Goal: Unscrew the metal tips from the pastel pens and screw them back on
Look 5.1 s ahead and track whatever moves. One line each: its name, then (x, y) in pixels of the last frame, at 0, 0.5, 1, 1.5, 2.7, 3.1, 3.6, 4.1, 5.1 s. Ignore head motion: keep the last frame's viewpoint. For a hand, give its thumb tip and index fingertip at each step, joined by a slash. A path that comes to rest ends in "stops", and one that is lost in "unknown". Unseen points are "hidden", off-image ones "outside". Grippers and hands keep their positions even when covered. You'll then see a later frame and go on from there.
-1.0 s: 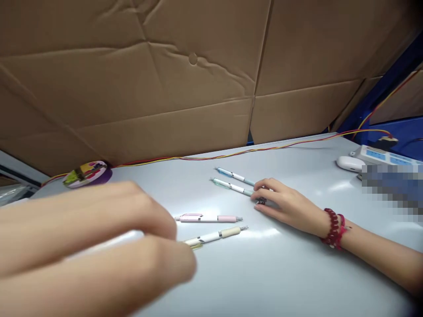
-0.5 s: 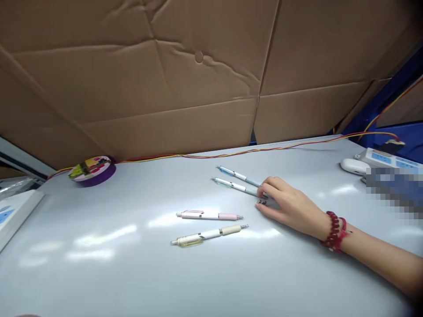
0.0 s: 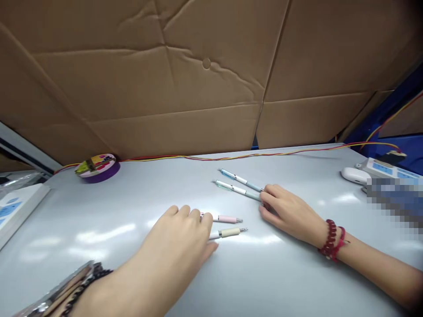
cream yellow pen: (213, 237) (216, 237) (220, 238) (220, 242) (222, 247) (224, 248) (223, 246) (224, 252) (223, 245)
metal pen tip: (262, 204) (264, 211) (266, 222) (256, 234) (258, 242) stops
right hand: (263, 205)/(269, 212) (262, 202)/(266, 209) (266, 225)/(260, 227) (262, 235)/(251, 233) (259, 248)/(255, 243) (258, 252)/(256, 247) (255, 251)/(256, 247) (268, 195)/(256, 207) (255, 237)/(256, 244)

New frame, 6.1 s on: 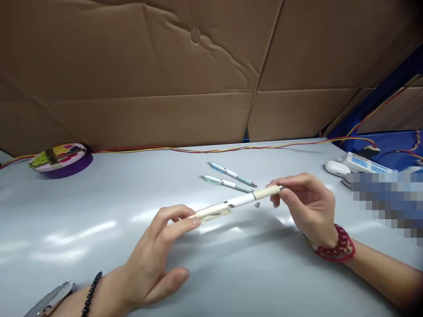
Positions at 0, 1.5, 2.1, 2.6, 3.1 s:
cream yellow pen: (238, 202) (228, 177) stops
pink pen: (197, 217) (201, 226) (207, 240) (208, 245) (207, 246)
metal pen tip: (281, 188) (252, 186) stops
metal pen tip: (257, 204) (243, 217) (247, 229) (247, 237) (248, 239)
left hand: (187, 262)/(202, 225) (191, 226)/(189, 235) (202, 240)/(198, 254) (203, 242)/(196, 254) (204, 245)/(197, 257)
right hand: (276, 193)/(277, 189) (246, 224)/(246, 225) (248, 235)/(243, 231) (247, 234)/(248, 242) (248, 245)/(244, 244)

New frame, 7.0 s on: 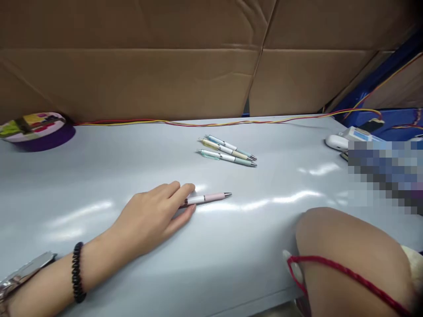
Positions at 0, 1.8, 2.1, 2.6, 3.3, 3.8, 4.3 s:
cream yellow pen: (227, 150) (227, 150) (227, 150) (227, 150) (200, 182) (193, 155) (184, 159)
pink pen: (196, 200) (211, 200) (219, 158) (216, 161) (207, 195) (191, 167) (194, 183)
mint green pen: (227, 158) (227, 158) (227, 158) (227, 158) (206, 188) (192, 161) (192, 165)
light blue pen: (230, 146) (230, 146) (230, 146) (230, 146) (206, 149) (190, 151) (182, 143)
metal pen tip: (228, 195) (245, 175) hidden hidden hidden (219, 159) (222, 181)
left hand: (188, 204)/(189, 198) (203, 235)/(208, 203) (182, 198)/(193, 178) (185, 198)/(197, 176) (199, 201)/(204, 173) (183, 169)/(189, 146) (190, 192)/(194, 187)

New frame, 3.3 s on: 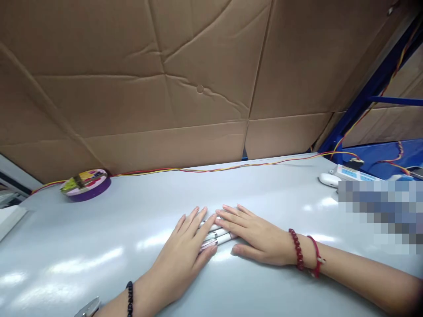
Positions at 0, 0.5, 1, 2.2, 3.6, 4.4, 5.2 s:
cream yellow pen: (214, 227) (207, 201) (200, 204) stops
pink pen: (221, 240) (205, 211) (208, 227) (223, 248) (223, 243) (218, 242) (209, 251)
mint green pen: (219, 232) (205, 206) (207, 209) stops
light blue pen: (215, 194) (203, 197) (197, 191) stops
metal pen tip: hidden (228, 203) (233, 224) hidden (238, 234) (238, 228) (237, 232)
left hand: (214, 246)/(217, 217) (199, 213)/(202, 193) (206, 236)/(209, 231) (227, 249)/(225, 260) (226, 241)/(224, 254) (220, 235)/(222, 251) (222, 249)/(236, 237)
right hand: (234, 254)/(215, 221) (241, 205)/(230, 197) (235, 221)/(238, 229) (235, 241)/(239, 243) (237, 237)/(230, 225) (243, 229)/(238, 229) (239, 232)/(236, 234)

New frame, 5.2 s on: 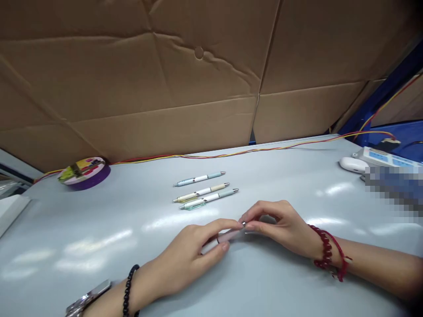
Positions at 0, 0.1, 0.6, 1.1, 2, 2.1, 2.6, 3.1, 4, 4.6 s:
pink pen: (213, 244) (213, 244) (210, 246) (211, 246) (214, 221) (209, 224) (194, 222) stops
mint green pen: (211, 198) (211, 198) (211, 198) (211, 198) (211, 198) (211, 198) (210, 198) (208, 211) (221, 235) (223, 242)
metal pen tip: (244, 225) (244, 225) (264, 202) (260, 195) stops
left hand: (227, 243)/(243, 230) (225, 243)/(242, 231) (224, 240)/(238, 227) (224, 244)/(237, 232) (210, 223)/(214, 222) (206, 220)/(212, 215) (199, 208)/(206, 204) (198, 207)/(198, 216) unknown
right hand: (247, 225)/(244, 226) (246, 226)/(244, 227) (247, 200)/(244, 204) (255, 203)/(247, 201) (268, 198)/(267, 205) (269, 188)/(265, 194) (264, 194)/(259, 201) (263, 193)/(254, 191) (253, 224)/(255, 236) (249, 228)/(260, 240)

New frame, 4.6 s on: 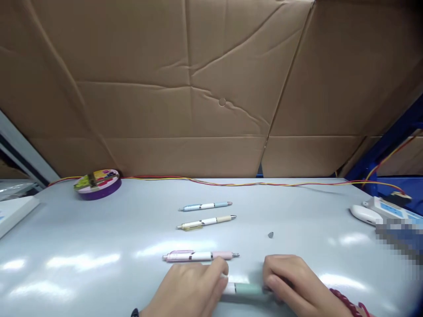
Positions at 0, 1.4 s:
mint green pen: (228, 288) (217, 304)
left hand: (219, 283)/(220, 288) (244, 304)/(234, 309)
right hand: (260, 274)/(272, 292) (253, 282)/(254, 291)

